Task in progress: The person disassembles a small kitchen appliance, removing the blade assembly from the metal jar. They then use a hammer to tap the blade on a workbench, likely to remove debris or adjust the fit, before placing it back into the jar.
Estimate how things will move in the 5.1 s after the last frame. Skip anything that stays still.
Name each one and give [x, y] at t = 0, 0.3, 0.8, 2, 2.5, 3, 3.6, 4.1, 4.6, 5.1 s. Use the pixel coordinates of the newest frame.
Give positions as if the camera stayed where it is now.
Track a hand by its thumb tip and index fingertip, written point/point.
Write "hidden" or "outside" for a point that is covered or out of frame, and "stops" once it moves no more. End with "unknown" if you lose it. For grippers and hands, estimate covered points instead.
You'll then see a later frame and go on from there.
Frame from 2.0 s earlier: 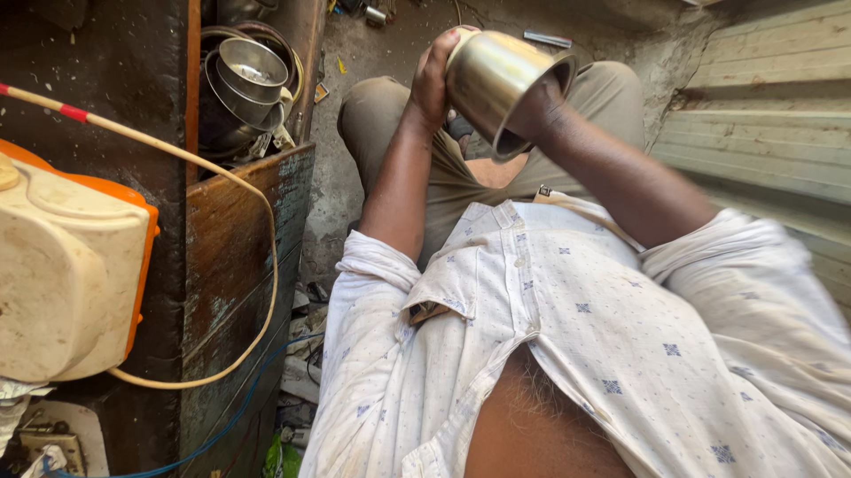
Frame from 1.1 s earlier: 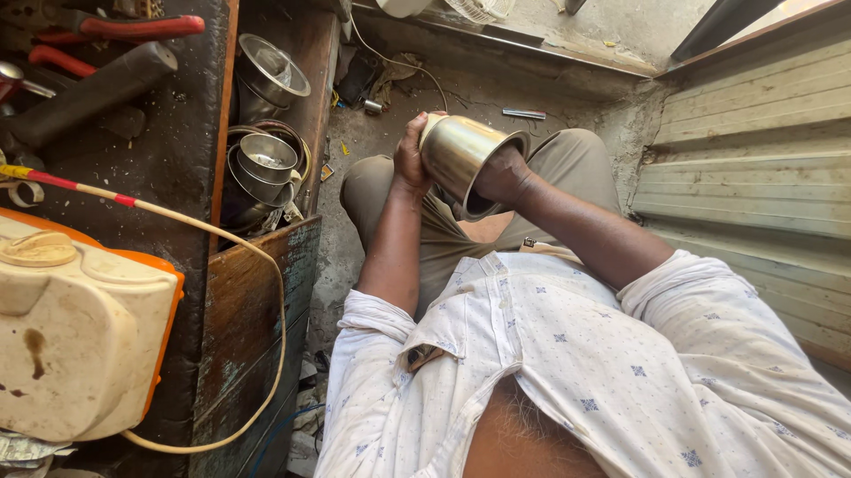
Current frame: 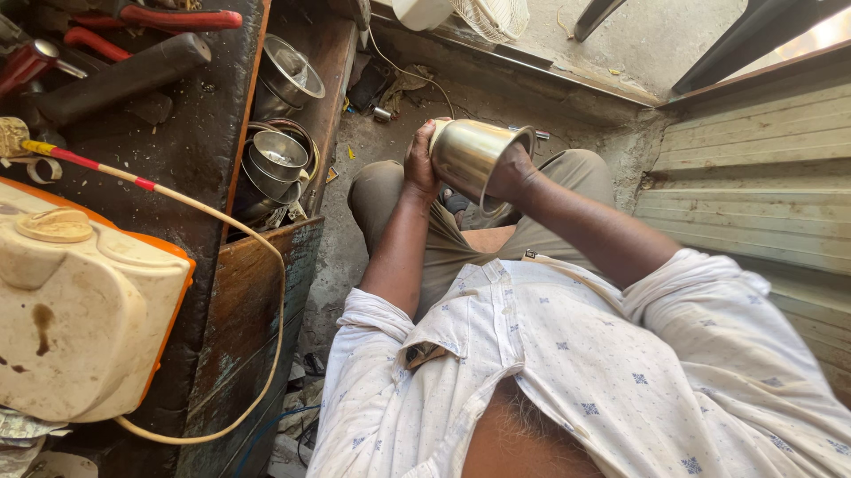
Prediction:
steel mixer jar with cream base: [476, 161] [482, 170] [534, 149] [558, 187] [555, 212] [535, 185] [518, 190] [454, 182] [423, 179] [457, 179]
left hand: [425, 122]/[449, 121] [438, 126]/[455, 122] [525, 129]/[482, 55] [571, 217]/[506, 97] [567, 240]/[537, 132] [503, 172]/[457, 96] [499, 197]/[462, 124] [376, 156]/[383, 144] [333, 171]/[352, 159] [378, 165]/[372, 153]
right hand: [458, 174]/[437, 155] [461, 176]/[449, 147] [535, 130]/[498, 114] [554, 139]/[514, 111] [526, 155]/[492, 127] [525, 157]/[487, 135] [490, 166]/[458, 144] [450, 192]/[429, 159] [409, 196]/[371, 193] [437, 142]/[400, 150]

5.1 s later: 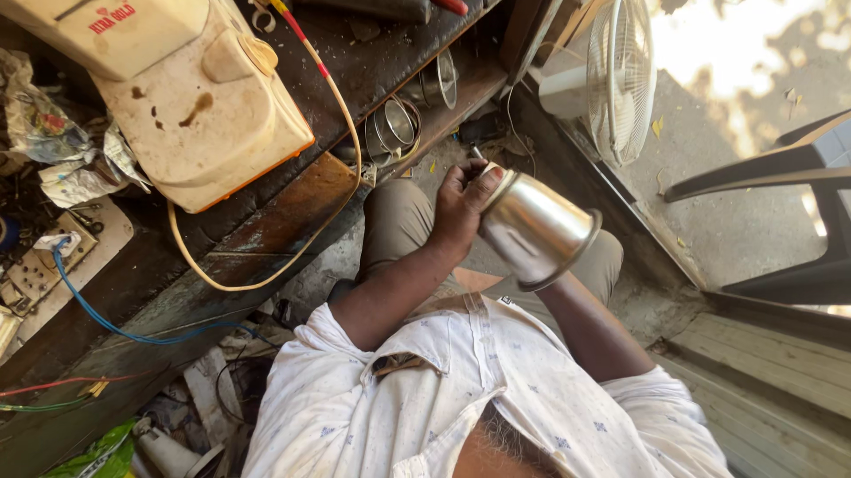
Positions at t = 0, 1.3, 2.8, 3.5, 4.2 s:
steel mixer jar with cream base: [533, 227] [561, 256] [549, 264] [541, 235] [548, 238]
left hand: [491, 173]/[486, 165] [536, 212]/[527, 175] [540, 223]/[533, 190] [505, 173]/[508, 172] [515, 180]/[507, 174]
right hand: [535, 193]/[505, 179] [562, 222]/[528, 205] [537, 224]/[517, 204] [525, 242]/[521, 203] [582, 208]/[529, 194]

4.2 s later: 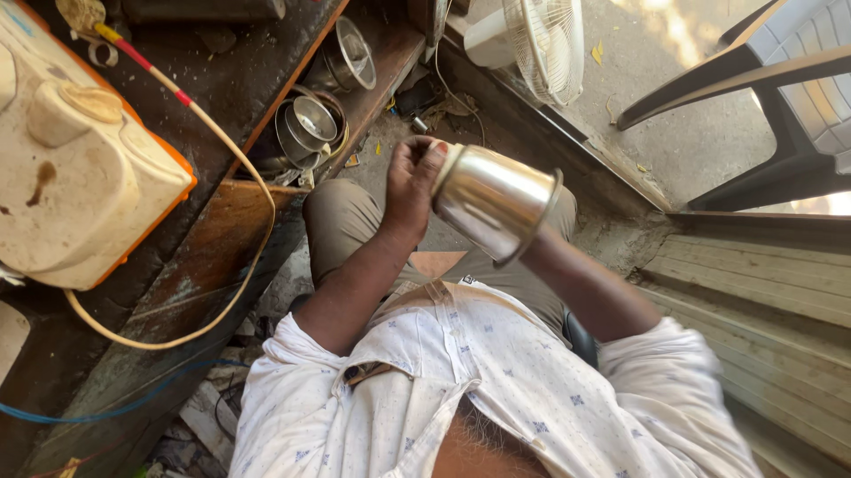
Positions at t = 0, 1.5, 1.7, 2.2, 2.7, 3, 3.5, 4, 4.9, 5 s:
steel mixer jar with cream base: [491, 199] [503, 218] [498, 238] [499, 211] [520, 223] [511, 232] [512, 223] [511, 237] [509, 226] [503, 236]
left hand: [438, 147]/[433, 141] [463, 169]/[446, 137] [478, 198]/[461, 144] [436, 155]/[427, 134] [488, 213]/[460, 152] [513, 256]/[484, 174] [507, 238]/[476, 158] [511, 254]/[487, 168] [510, 243]/[487, 164] [511, 262]/[496, 171]
right hand: [517, 159]/[460, 157] [496, 182]/[452, 178] [482, 190]/[440, 187] [493, 181]/[456, 168] [529, 194]/[494, 176] [535, 199]/[500, 176] [536, 198]/[500, 171] [528, 199]/[490, 168] [494, 206]/[463, 176] [510, 204]/[475, 170]

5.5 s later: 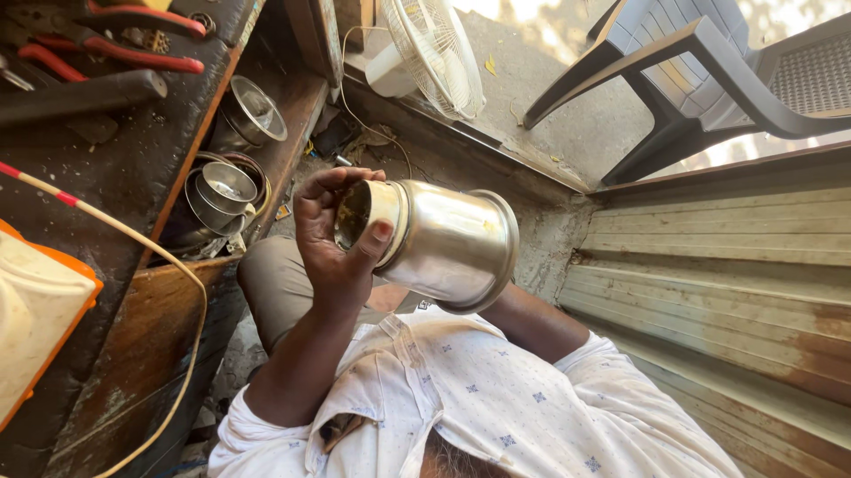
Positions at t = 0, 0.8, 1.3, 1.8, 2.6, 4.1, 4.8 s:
steel mixer jar with cream base: [436, 242] [454, 258] [446, 261] [447, 262] [440, 253] [455, 251] [459, 259]
left hand: [384, 226]/[344, 178] [409, 240]/[372, 187] [409, 256]/[375, 198] [394, 249]/[360, 192] [376, 232]/[350, 183] [424, 246]/[390, 189] [424, 256]/[395, 194]
right hand: [430, 224]/[393, 203] [440, 237]/[400, 216] [436, 243]/[395, 219] [443, 245]/[402, 221] [437, 245]/[395, 220] [452, 229]/[415, 198] [447, 209]/[414, 195]

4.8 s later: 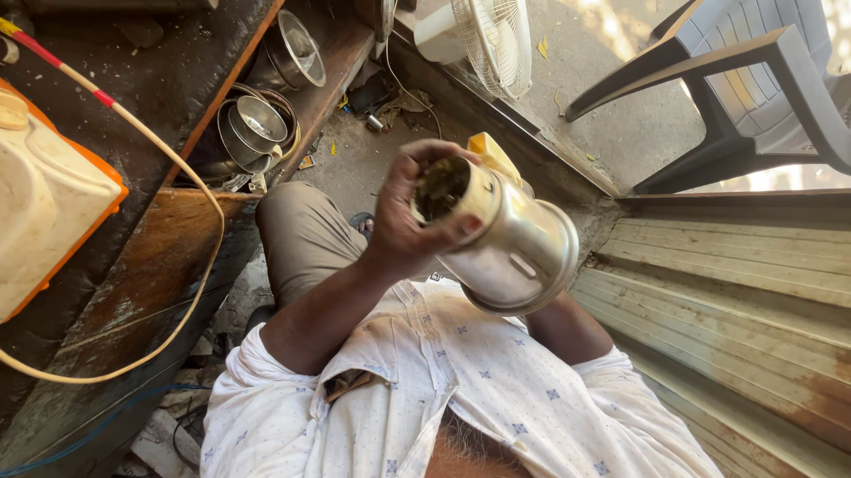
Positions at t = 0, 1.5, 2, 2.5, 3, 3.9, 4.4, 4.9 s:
steel mixer jar with cream base: [500, 236] [480, 223] [486, 225] [495, 250] [510, 236] [592, 275] [568, 268] [549, 278]
left hand: [473, 224]/[453, 155] [513, 247]/[474, 152] [500, 243]/[464, 155] [498, 269]/[489, 169] [484, 207]/[471, 140] [571, 259]/[576, 180] [563, 289]/[567, 197] [553, 309]/[564, 218]

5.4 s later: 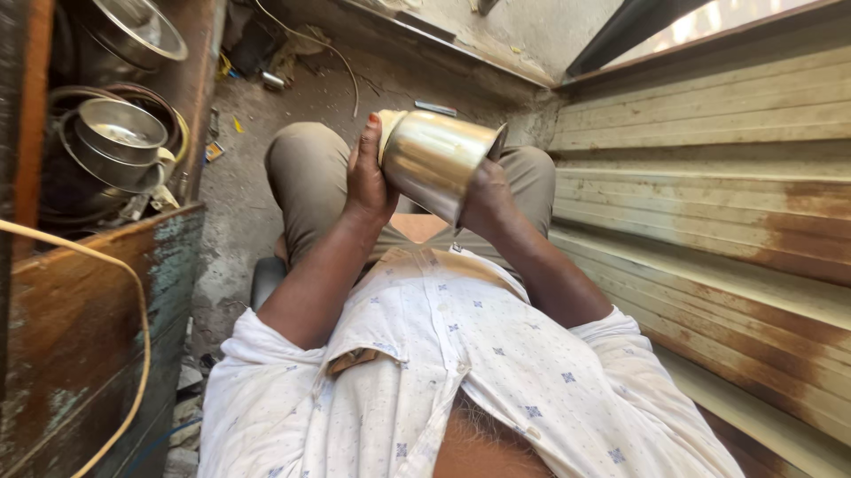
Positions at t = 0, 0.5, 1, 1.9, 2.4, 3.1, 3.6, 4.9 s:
steel mixer jar with cream base: [437, 163] [437, 173] [454, 182] [527, 214] [540, 225] [543, 210] [523, 210] [531, 215]
left hand: [368, 123]/[394, 117] [386, 127]/[412, 133] [413, 141]/[415, 124] [509, 200]/[483, 117] [536, 232]/[513, 140] [558, 249]/[538, 136] [549, 245]/[528, 137] [513, 193]/[485, 107]
right hand: [435, 175]/[427, 149] [414, 180]/[409, 151] [424, 174]/[421, 147] [500, 174]/[464, 153] [519, 163]/[485, 135] [511, 170]/[480, 141] [509, 174]/[481, 144] [509, 185]/[488, 134]

